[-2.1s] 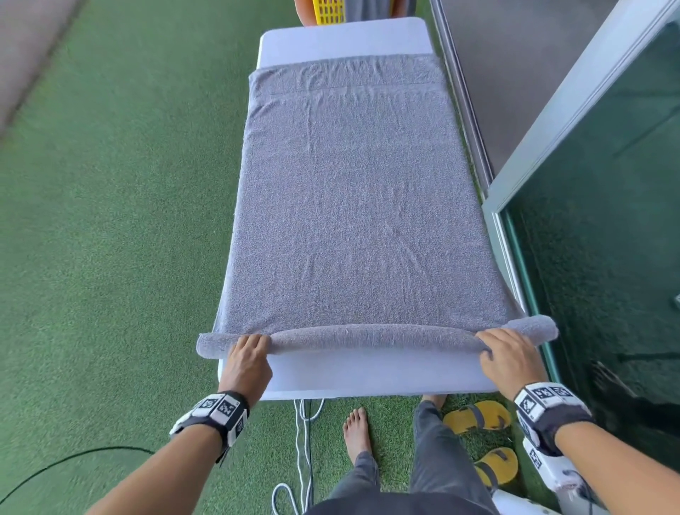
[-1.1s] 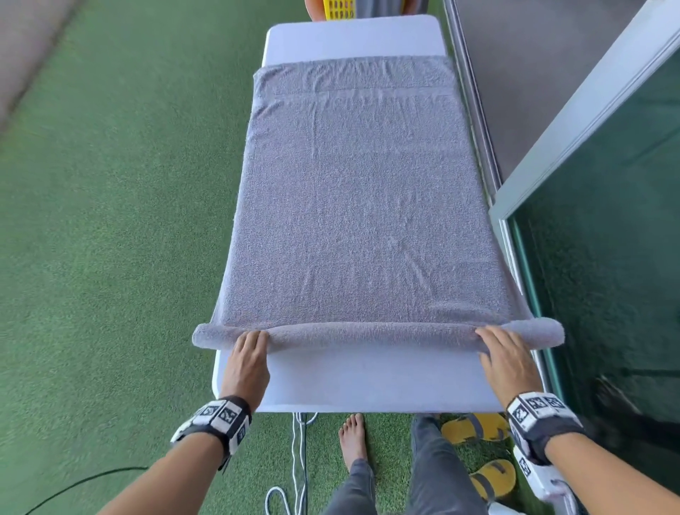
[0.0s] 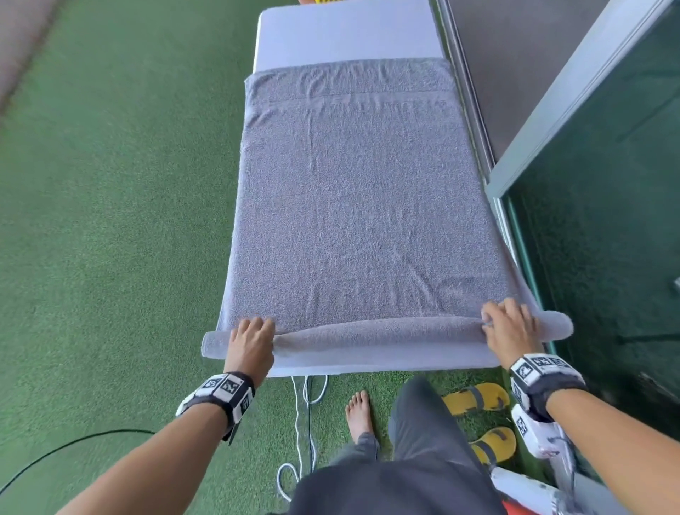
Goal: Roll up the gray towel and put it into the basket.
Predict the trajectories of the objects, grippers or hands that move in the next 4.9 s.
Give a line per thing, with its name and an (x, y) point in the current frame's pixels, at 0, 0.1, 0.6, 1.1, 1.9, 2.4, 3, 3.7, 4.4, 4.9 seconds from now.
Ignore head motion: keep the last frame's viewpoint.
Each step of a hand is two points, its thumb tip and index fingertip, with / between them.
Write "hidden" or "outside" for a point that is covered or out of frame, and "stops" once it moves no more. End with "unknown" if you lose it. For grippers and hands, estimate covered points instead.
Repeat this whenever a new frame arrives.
large gray bath towel: (363, 210) (364, 206) (367, 195) (361, 186) (362, 180) (363, 179) (360, 170) (358, 162) (358, 153) (358, 149)
left hand: (258, 349)/(269, 341) (254, 353)/(271, 348) (261, 353)/(279, 338) (265, 324)/(276, 312) (271, 292)/(276, 286) (265, 312)/(279, 288) (267, 274)/(280, 264) (269, 278)/(282, 267) (281, 246)/(278, 243) (273, 235)/(278, 228)
right hand: (493, 333)/(486, 326) (497, 339)/(484, 333) (486, 338)/(476, 322) (490, 319)/(474, 311) (477, 290)/(467, 277) (472, 305)/(466, 282) (468, 263)/(457, 253) (472, 264)/(464, 250) (448, 241)/(456, 230) (457, 226)/(452, 216)

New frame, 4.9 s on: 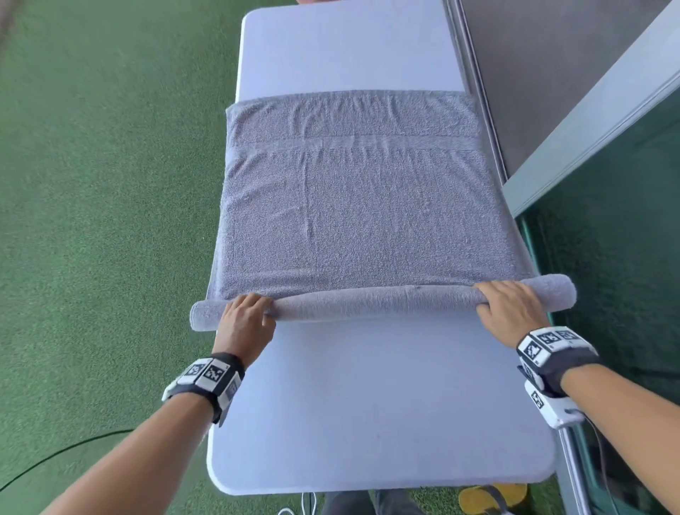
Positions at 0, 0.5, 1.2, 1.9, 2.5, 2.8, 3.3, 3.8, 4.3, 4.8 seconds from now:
large gray bath towel: (364, 210) (365, 208) (373, 246) (376, 345) (377, 365) (376, 368) (379, 368) (369, 382) (375, 395) (376, 401)
left hand: (263, 319)/(270, 307) (267, 322)/(271, 302) (267, 371)/(272, 352) (255, 488)/(263, 456) (239, 484)/(250, 438) (265, 491)/(265, 462) (282, 448)/(278, 424) (263, 471)/(267, 459) (282, 488)/(279, 459) (283, 472)/(283, 444)
right hand: (484, 306)/(477, 288) (481, 309)/(476, 273) (505, 337)/(491, 307) (516, 484)/(508, 439) (515, 475)/(515, 428) (501, 489)/(498, 449) (500, 454)/(491, 425) (475, 465)/(465, 424) (494, 475)/(483, 429) (492, 458)/(481, 411)

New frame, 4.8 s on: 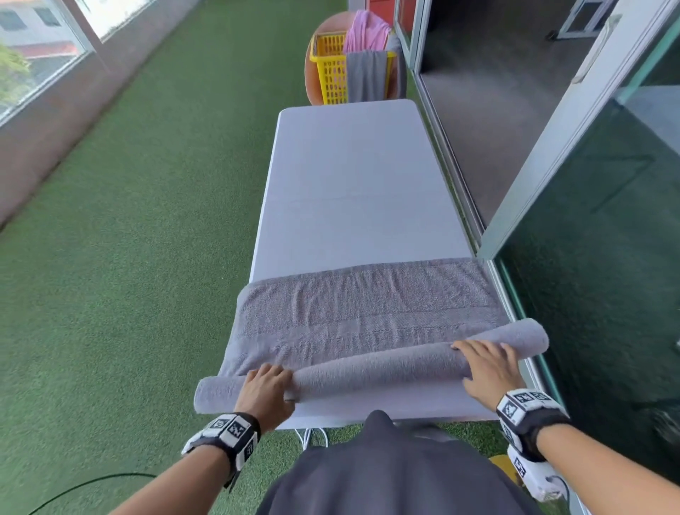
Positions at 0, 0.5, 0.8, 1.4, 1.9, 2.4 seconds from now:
large gray bath towel: (370, 338) (372, 348) (375, 335) (378, 336) (374, 298) (376, 334)
left hand: (294, 397)/(294, 377) (296, 390)/(293, 377) (303, 373)/(288, 338) (290, 367)/(292, 346) (271, 324)/(273, 301) (343, 365)/(333, 374)
right hand: (464, 380)/(453, 345) (468, 371)/(458, 344) (451, 347)/(456, 314) (460, 346)/(452, 321) (456, 310)/(454, 280) (406, 350)/(424, 357)

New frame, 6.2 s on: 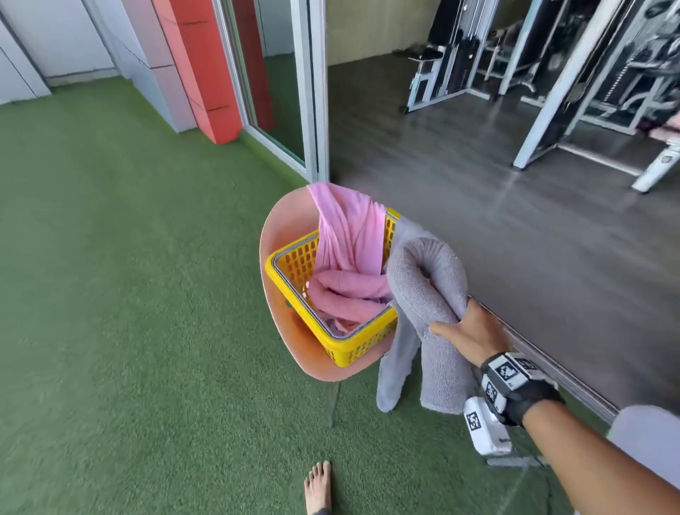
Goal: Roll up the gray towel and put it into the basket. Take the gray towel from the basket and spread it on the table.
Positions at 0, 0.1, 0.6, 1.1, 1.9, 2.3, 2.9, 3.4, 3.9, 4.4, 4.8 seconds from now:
large gray bath towel: hidden (417, 298) (326, 295) (330, 300) stops
light gray ragged towel: (397, 356) (397, 356) (397, 356) (397, 356) (418, 295) (419, 298) (440, 280) (534, 235) (634, 296) (501, 466) (458, 483)

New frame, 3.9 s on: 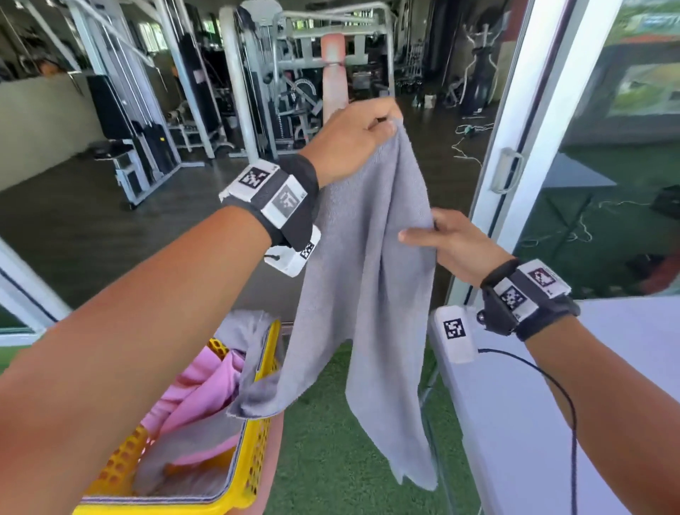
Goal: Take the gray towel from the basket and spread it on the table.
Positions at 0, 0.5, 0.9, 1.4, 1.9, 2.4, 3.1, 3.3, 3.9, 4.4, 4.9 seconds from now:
light gray ragged towel: (367, 297) (403, 455) (396, 497) (348, 393) (341, 318) (355, 358) (335, 399) (346, 408) (326, 380) (336, 398) (339, 387)
left hand: (389, 127)/(389, 140) (383, 446)/(390, 453) (348, 448)/(354, 453) (381, 286)/(370, 295) (346, 195)/(349, 212) (341, 212)/(333, 237) (315, 240)/(318, 255) (345, 274)/(354, 286) (299, 228)/(301, 247) (331, 277)/(351, 282) (327, 274)/(341, 290)
right hand: (400, 240)/(391, 231) (430, 404)/(398, 405) (460, 432)/(423, 424) (373, 301)/(363, 297) (349, 193)/(359, 219) (344, 205)/(361, 236) (341, 292)/(364, 317) (344, 247)/(359, 275) (325, 280)/(346, 304) (324, 254)/(340, 277) (326, 249)/(349, 279)

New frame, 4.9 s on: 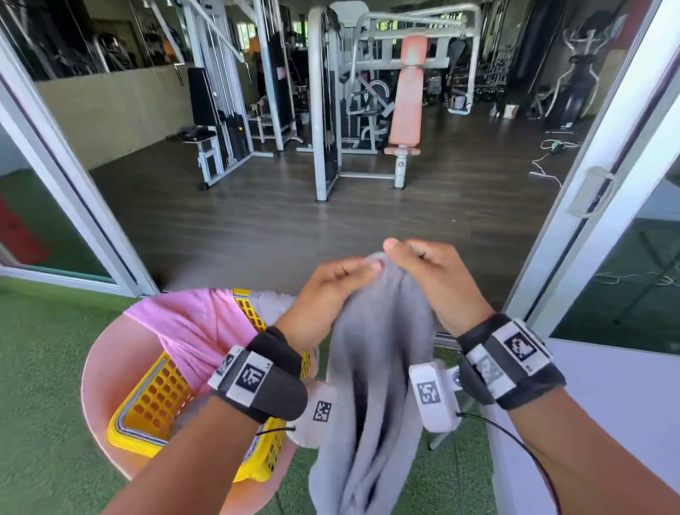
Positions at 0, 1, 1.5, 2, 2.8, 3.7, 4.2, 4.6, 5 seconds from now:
light gray ragged towel: (374, 382) (366, 361) (365, 357) (369, 363) (356, 353) (361, 366) stops
left hand: (379, 267)/(391, 286) (351, 230)/(350, 253) (345, 222)/(346, 241) (363, 247)/(369, 258) (335, 230)/(334, 252) (365, 255)/(380, 275) (342, 237)/(342, 258) (327, 221)/(320, 249) (341, 231)/(339, 261)
right hand: (383, 242)/(400, 277) (365, 287)/(400, 310) (372, 281)/(403, 299) (382, 257)/(404, 288) (365, 289)/(399, 307) (374, 258)/(374, 251) (355, 258)/(363, 269) (343, 237)/(366, 265) (367, 248)/(365, 260)

